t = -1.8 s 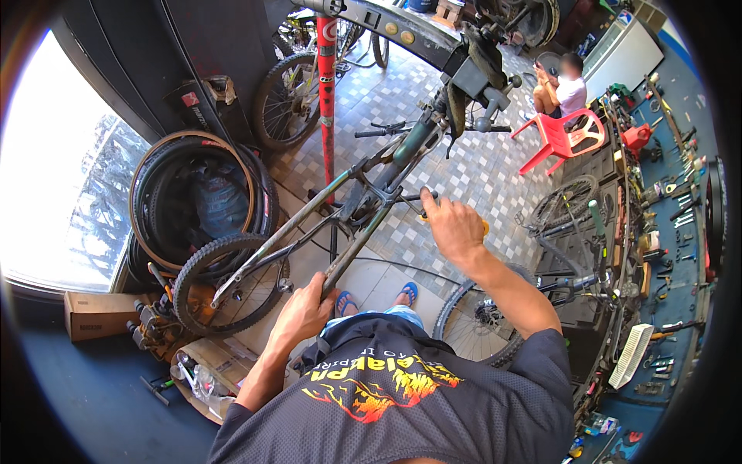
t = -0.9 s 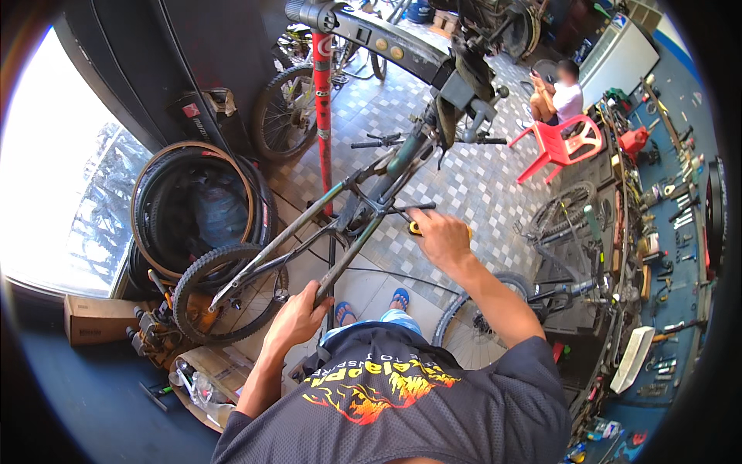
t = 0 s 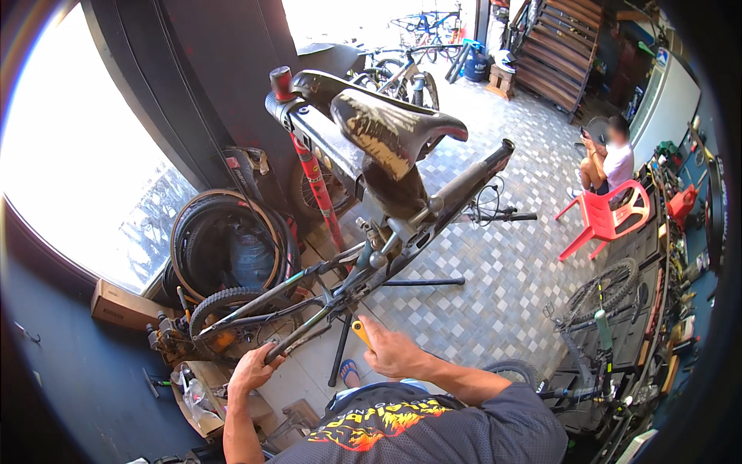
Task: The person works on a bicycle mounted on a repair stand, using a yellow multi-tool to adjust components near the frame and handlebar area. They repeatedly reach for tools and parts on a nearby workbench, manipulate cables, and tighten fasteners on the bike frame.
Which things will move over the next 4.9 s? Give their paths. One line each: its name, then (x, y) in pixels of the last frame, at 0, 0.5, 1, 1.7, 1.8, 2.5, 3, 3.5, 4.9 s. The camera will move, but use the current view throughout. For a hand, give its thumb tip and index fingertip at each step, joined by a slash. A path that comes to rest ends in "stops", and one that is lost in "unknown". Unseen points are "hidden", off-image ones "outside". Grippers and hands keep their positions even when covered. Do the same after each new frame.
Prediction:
yellow folding multi-tool: (364, 334) (390, 346) (374, 313) (351, 290) (378, 308) (302, 238) (324, 238) (322, 246) (334, 239)
dark green bicycle frame with saddle: (365, 267) (371, 267) (358, 268) (358, 268) (358, 268) (294, 260) (315, 257) stops
left hand: (283, 360)/(280, 355) (282, 359)/(278, 353) (344, 320)/(349, 291) (336, 287)/(336, 284) (354, 304)/(359, 298) (312, 247)/(323, 247) (332, 251)/(345, 249) (335, 256)/(346, 255) (342, 257)/(355, 247)
right hand: (368, 351)/(365, 317) (390, 362)/(378, 332) (389, 323)/(372, 293) (354, 309)/(358, 278) (378, 326)/(382, 293) (312, 239)/(318, 235) (332, 230)/(332, 226) (328, 240)/(335, 237) (320, 239)/(333, 225)

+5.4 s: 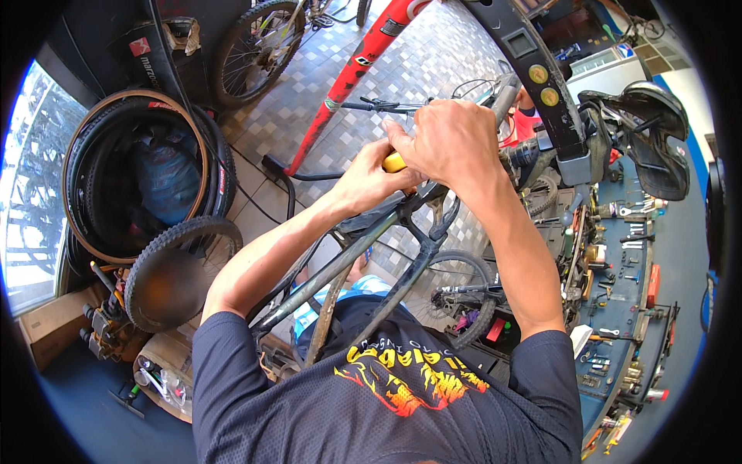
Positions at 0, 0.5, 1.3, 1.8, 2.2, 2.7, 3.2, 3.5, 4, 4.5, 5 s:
yellow folding multi-tool: (398, 162) (411, 142) (393, 152) (392, 152) (385, 158) (395, 159) (387, 161) (375, 173) (355, 197) (376, 202) (397, 130)
left hand: (417, 175)/(416, 166) (419, 142)/(414, 154) (409, 147)/(405, 166) (401, 148)/(401, 163) (402, 173)/(391, 146) (404, 188)/(401, 156) (408, 204)/(403, 163) (400, 204)/(382, 171) (350, 238)/(362, 163) (352, 229)/(383, 196) (433, 117)/(411, 104)
right hand: (390, 125)/(426, 133) (415, 110)/(432, 119) (398, 103)/(412, 108) (408, 99)/(415, 114) (374, 115)/(383, 125) (461, 88)/(441, 72) (477, 88)/(452, 71) (377, 137)/(376, 126) (375, 157)/(378, 160) (408, 135)/(390, 132) (418, 207)/(425, 183)

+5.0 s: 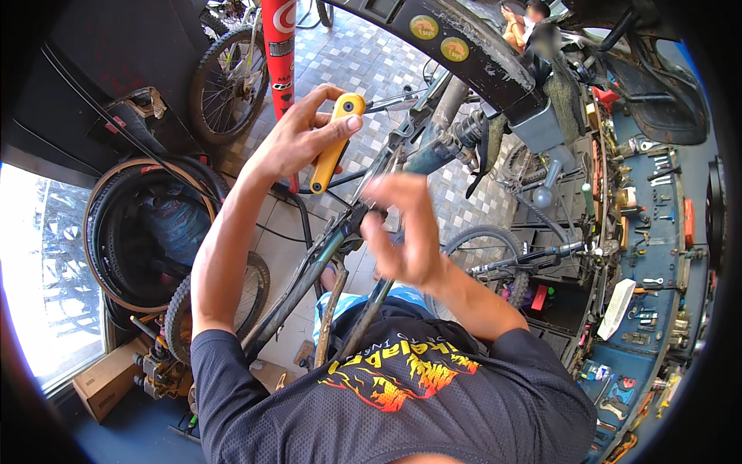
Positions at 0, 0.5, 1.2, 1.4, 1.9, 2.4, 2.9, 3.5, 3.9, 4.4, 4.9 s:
yellow folding multi-tool: (335, 143) (318, 176) (280, 216) (292, 192) (315, 145) (329, 151) (343, 177) (323, 204) (301, 234) (311, 226) (331, 145)
left hand: (361, 119)/(349, 108) (335, 155)/(343, 159) (279, 251)/(266, 203) (297, 205)/(288, 182) (358, 78)/(326, 108) (370, 124)/(347, 144) (345, 136)/(366, 164) (304, 174)/(325, 214) (308, 273)/(285, 220) (327, 248)/(322, 234) (373, 122)/(343, 147)
right hand: (365, 221)/(362, 197) (327, 333)/(354, 318) (324, 326)/(349, 313) (321, 324)/(346, 314) (323, 322)/(348, 315) (332, 323)/(355, 317) (339, 322)/(359, 318) (345, 322)/(367, 319) (344, 323)/(361, 318) stops

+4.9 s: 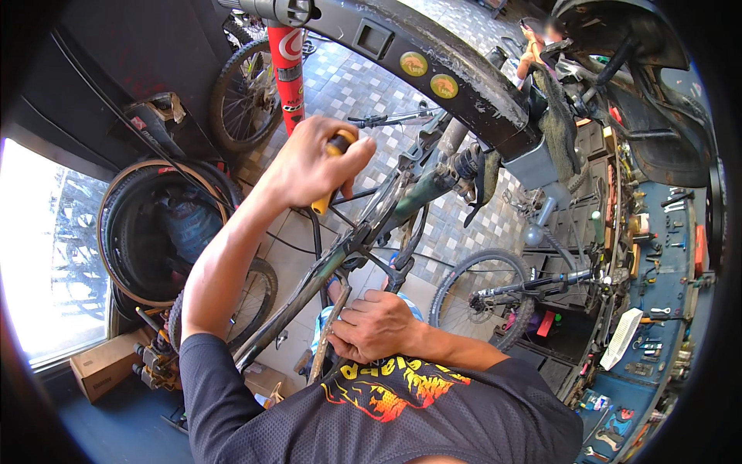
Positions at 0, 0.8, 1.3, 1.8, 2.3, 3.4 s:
yellow folding multi-tool: (332, 168) (332, 211) (309, 226) (304, 224) (303, 222) (319, 217)
left hand: (372, 148)/(344, 170) (345, 199)/(358, 197) (302, 197)/(314, 221) (305, 248)/(284, 227) (301, 244)/(298, 217) (326, 232)/(323, 200)

